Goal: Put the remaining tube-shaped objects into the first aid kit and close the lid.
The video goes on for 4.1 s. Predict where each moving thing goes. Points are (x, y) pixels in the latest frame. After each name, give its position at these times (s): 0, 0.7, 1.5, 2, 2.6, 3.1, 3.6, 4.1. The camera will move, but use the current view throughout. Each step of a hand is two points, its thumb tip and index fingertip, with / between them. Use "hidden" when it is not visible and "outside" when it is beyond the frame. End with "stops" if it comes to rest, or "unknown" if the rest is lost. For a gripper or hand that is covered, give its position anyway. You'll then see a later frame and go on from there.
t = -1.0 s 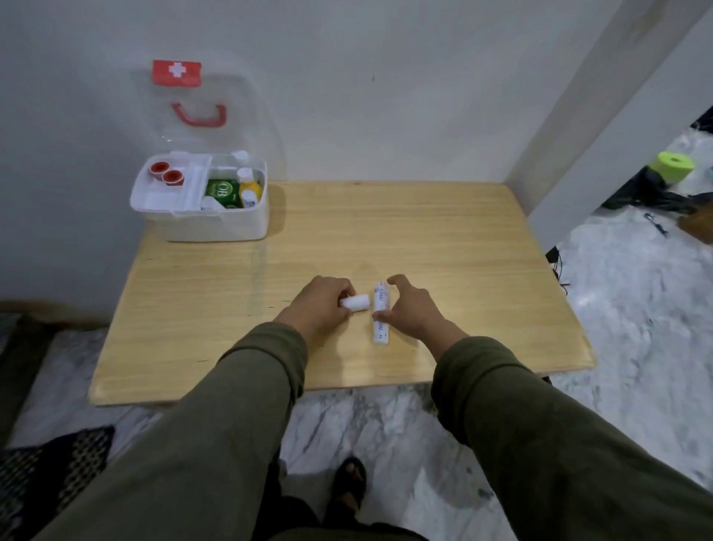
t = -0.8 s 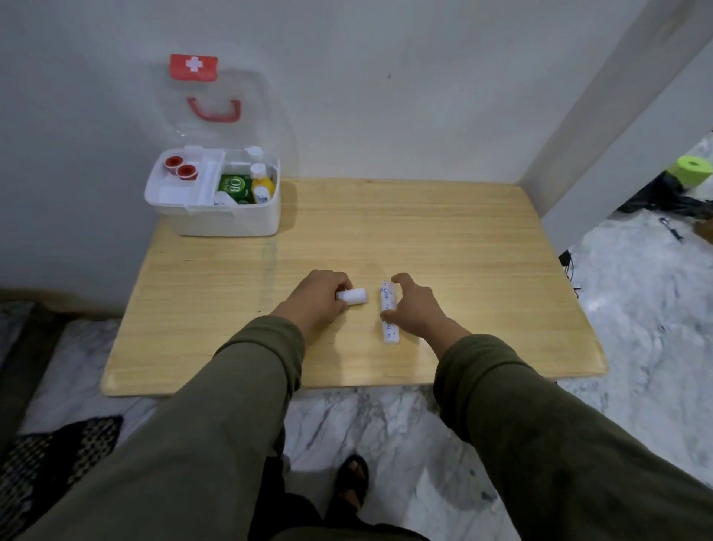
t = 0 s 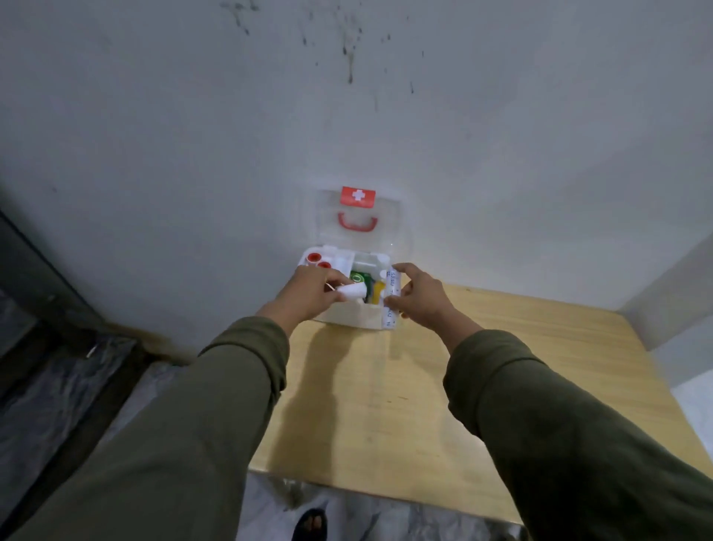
small white cylindrical roll: (351, 291) (312, 286) (316, 288) (316, 288) (316, 288) hidden hidden hidden
long white printed tube box: (391, 299) (344, 278) stops
clear first aid kit lid with red handle and latch: (358, 221) (358, 221) (350, 214) (341, 225) (342, 273) (345, 272) (348, 260) (346, 258)
left hand: (345, 296)/(351, 284) (303, 287)/(312, 275) (325, 221)/(318, 190) (323, 244)/(311, 199) (323, 310)/(316, 268) (331, 298)/(325, 252) (333, 286)/(330, 240) (333, 288)/(316, 248)
right hand: (387, 301)/(392, 269) (333, 270)/(348, 247) (344, 217)/(364, 182) (342, 241)/(364, 200) (342, 318)/(356, 283) (339, 301)/(350, 264) (341, 289)/(353, 250) (348, 296)/(357, 262)

